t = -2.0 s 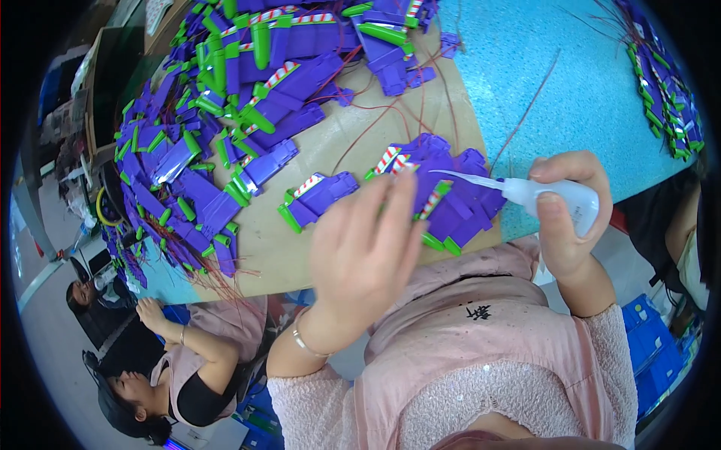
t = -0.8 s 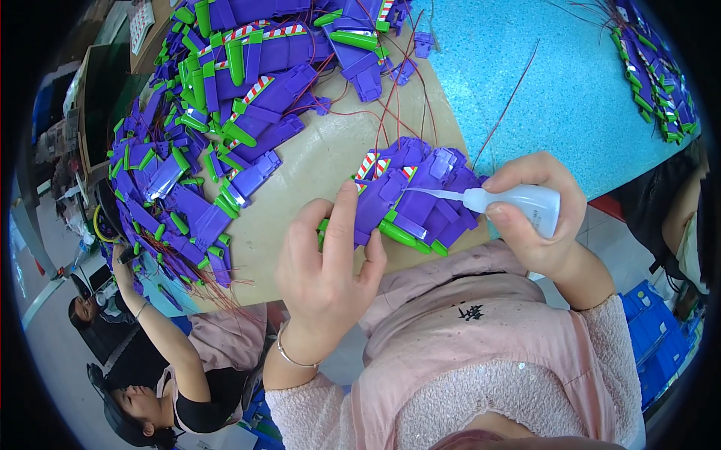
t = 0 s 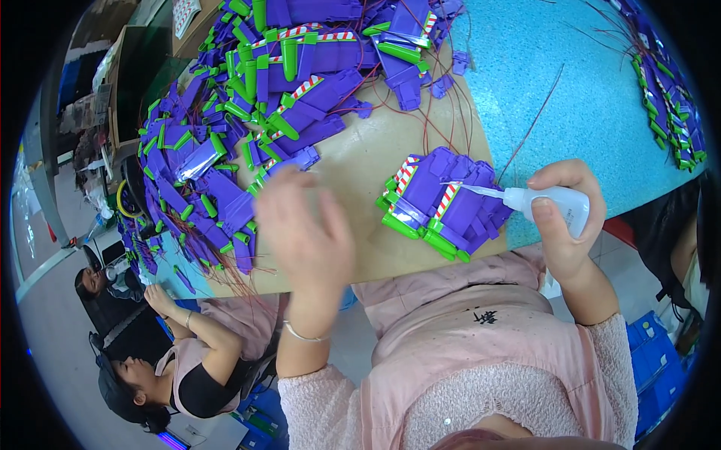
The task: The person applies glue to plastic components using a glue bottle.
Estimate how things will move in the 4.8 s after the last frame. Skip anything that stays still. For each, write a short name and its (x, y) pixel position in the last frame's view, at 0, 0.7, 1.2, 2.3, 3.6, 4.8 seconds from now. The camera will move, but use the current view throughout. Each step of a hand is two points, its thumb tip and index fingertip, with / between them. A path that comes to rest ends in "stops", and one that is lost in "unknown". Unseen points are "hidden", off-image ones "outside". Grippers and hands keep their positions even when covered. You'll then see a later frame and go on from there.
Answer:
white glue bottle with long nozzle: (550, 207) (534, 207) (532, 212) (548, 205) (559, 203) (521, 176)
purple and green toy wing: (312, 103) (393, 205) (397, 203) (418, 207) hidden hidden
purple and green toy wing: (306, 135) (306, 135) (306, 135) (344, 147) (415, 209) (414, 208)
purple and green toy wing: (285, 169) (285, 169) (285, 169) (285, 169) (285, 169) (351, 167)
left hand: (323, 196)/(309, 175) (386, 226)/(375, 183) (385, 226)/(378, 184) (342, 166)/(333, 123) (383, 237)/(394, 195) (352, 189)/(347, 157)
right hand: (527, 204)/(535, 184) (505, 203)/(513, 182) (494, 217)/(503, 192) (519, 204)/(527, 180) (517, 215)/(529, 183) (489, 192)/(506, 147)

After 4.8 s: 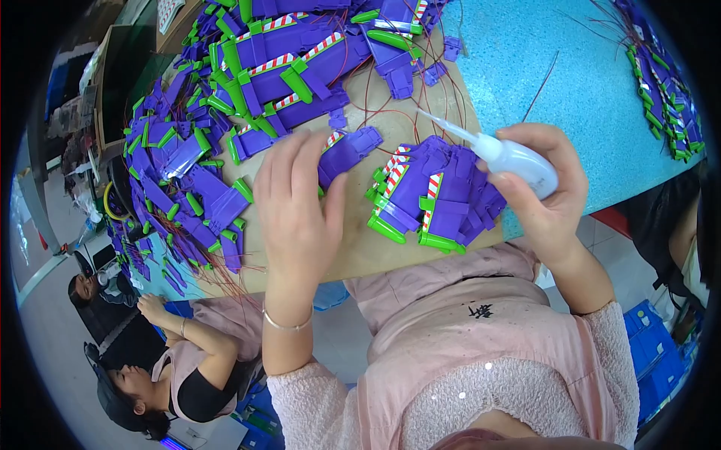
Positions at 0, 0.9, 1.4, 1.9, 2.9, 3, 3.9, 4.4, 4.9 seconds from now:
white glue bottle with long nozzle: (519, 164) (513, 210) (523, 206) (554, 194) (535, 211) (529, 216) (540, 201) (533, 189) (545, 195)
purple and green toy wing: (340, 157) (365, 185) (381, 203) (421, 186) (417, 193) stops
purple and green toy wing: (323, 64) (323, 64) (323, 64) (323, 64) (387, 205) (387, 205) (355, 169) (376, 175) (376, 175)
purple and green toy wing: hidden hidden hidden hidden (304, 109) (304, 109) (304, 109) (312, 112) (380, 201)
right hand: (486, 181)/(504, 134) (477, 207)/(482, 186) (478, 207)/(489, 182) (523, 189)/(533, 164) (505, 210)/(509, 187) (495, 215)/(502, 191) (509, 201)/(517, 177) (504, 183)/(512, 160) (518, 191)/(524, 167)

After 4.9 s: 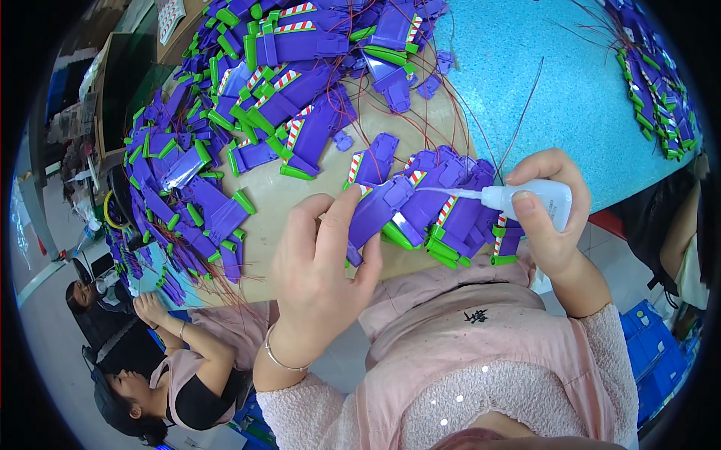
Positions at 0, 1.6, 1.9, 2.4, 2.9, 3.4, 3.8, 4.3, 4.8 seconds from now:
white glue bottle with long nozzle: (534, 202) (498, 165) (486, 177) (486, 186) (507, 174) (501, 177) (486, 190) (490, 190) (472, 151)
purple and green toy wing: (375, 211) (419, 205) (419, 205) (419, 205) (419, 205) (419, 205) (419, 205) (419, 205) hidden
purple and green toy wing: (315, 133) (299, 154) (353, 202) (349, 207) (376, 192) (379, 192) (379, 192) (379, 192) hidden
purple and green toy wing: hidden (315, 129) (315, 129) (315, 129) (315, 129) (308, 151) (352, 205) (350, 207) (399, 187)
left hand: (365, 235)/(354, 190) (313, 177)/(288, 138) (347, 230)/(338, 185) (341, 229)/(344, 187) (358, 217)/(356, 174) (305, 178)/(289, 135) (338, 241)/(330, 192) (329, 239)/(340, 197) (362, 232)/(367, 184)
right hand: (507, 199)/(513, 177) (462, 164)/(473, 144) (451, 178)/(460, 158) (445, 191)/(454, 167) (469, 178)/(479, 152) (466, 174)/(475, 151) (451, 192)/(457, 168) (447, 196)/(455, 169) (448, 163)/(456, 123)

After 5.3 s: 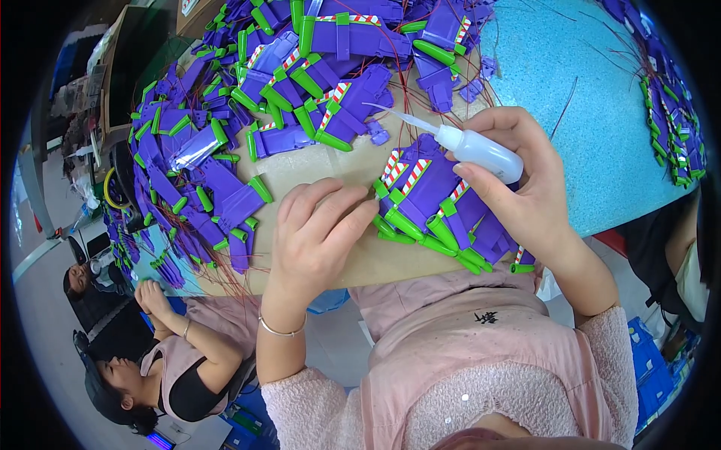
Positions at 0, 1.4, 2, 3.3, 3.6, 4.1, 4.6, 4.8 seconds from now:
white glue bottle with long nozzle: (483, 153) (533, 207) (533, 202) (539, 221) (542, 217) (567, 213) (565, 205) (566, 204)
purple and green toy wing: (354, 108) (396, 195) (402, 196) hidden hidden hidden hidden hidden
purple and green toy wing: hidden (349, 110) (349, 110) (395, 208) (398, 208) (417, 213) (437, 203) (437, 203)
purple and green toy wing: (354, 38) (354, 38) (354, 38) (354, 38) (354, 38) (354, 38) (351, 62) (371, 180)
left hand: (355, 225)/(370, 202) (367, 239)/(384, 187) (365, 233)/(394, 193) (363, 244)/(384, 190) (363, 244)/(384, 193) (389, 237)/(411, 193) (344, 92)/(342, 45) (356, 203)/(352, 151)
right hand: (461, 169)/(472, 124) (499, 202)/(506, 185) (496, 202)/(505, 179) (503, 223)/(511, 197) (500, 221)/(512, 193) (529, 218)/(541, 190) (537, 203)/(548, 178) (537, 201)/(547, 176)

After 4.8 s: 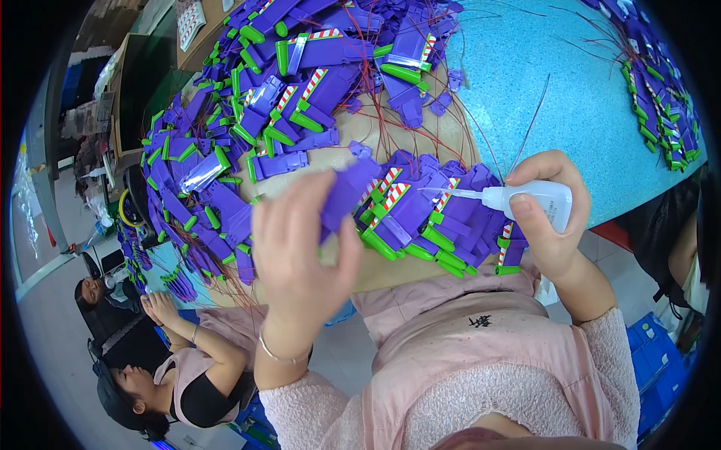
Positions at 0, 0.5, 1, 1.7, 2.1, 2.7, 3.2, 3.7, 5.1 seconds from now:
white glue bottle with long nozzle: (535, 202) (507, 230) (518, 225) (540, 205) (532, 213) (532, 228) (568, 183) (480, 175) (547, 190)
purple and green toy wing: (344, 197) (377, 223) (374, 227) (402, 229) (402, 229) hidden hidden hidden hidden
purple and green toy wing: (326, 96) (326, 96) (326, 96) (318, 106) (369, 233) (378, 232) (440, 224) (409, 216) hidden
purple and green toy wing: (326, 53) (326, 53) (326, 53) (326, 53) (326, 53) (326, 53) (326, 53) (326, 53) (378, 208)
left hand: (338, 218)/(327, 173) (358, 250)/(361, 205) (358, 245)/(370, 214) (318, 122)/(296, 90) (354, 262)/(347, 215) (353, 260)/(362, 216) (416, 258)/(423, 215) (354, 253)/(363, 227) (377, 232)/(352, 190)
right hand: (504, 203)/(513, 178) (469, 241)/(476, 216) (476, 239)/(487, 208) (509, 205)/(518, 179) (504, 213)/(512, 183) (491, 237)/(502, 208) (561, 186)/(553, 154) (459, 194)/(472, 148) (512, 197)/(530, 158)

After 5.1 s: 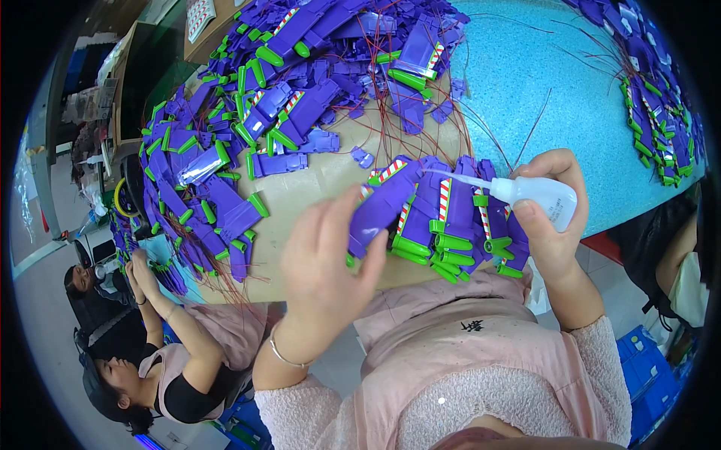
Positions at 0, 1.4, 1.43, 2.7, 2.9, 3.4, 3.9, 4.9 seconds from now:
white glue bottle with long nozzle: (541, 198) (524, 217) (526, 218) (505, 198) (489, 210) (497, 211) (516, 204) (490, 222)
purple and green toy wing: (379, 207) (394, 217) (393, 217) (395, 211) hidden hidden hidden hidden
purple and green toy wing: (304, 115) (304, 115) (304, 115) (360, 213) (361, 213) (362, 215) (394, 212) (396, 215)
purple and green toy wing: hidden hidden hidden (303, 156) (303, 156) (303, 156) (303, 156) (361, 217)
left hand: (373, 232)/(352, 189) (372, 239)/(382, 203) (373, 239)/(381, 203) (356, 237)/(350, 198) (354, 237)/(350, 198) (346, 235)/(357, 203) (378, 224)/(375, 183) (348, 246)/(349, 207)
right hand: (508, 204)/(526, 167) (489, 220)/(498, 198) (491, 219)/(500, 198) (474, 194)/(483, 176) (453, 214)/(463, 195) (459, 214)/(470, 189) (483, 203)/(495, 179) (451, 225)/(463, 203)

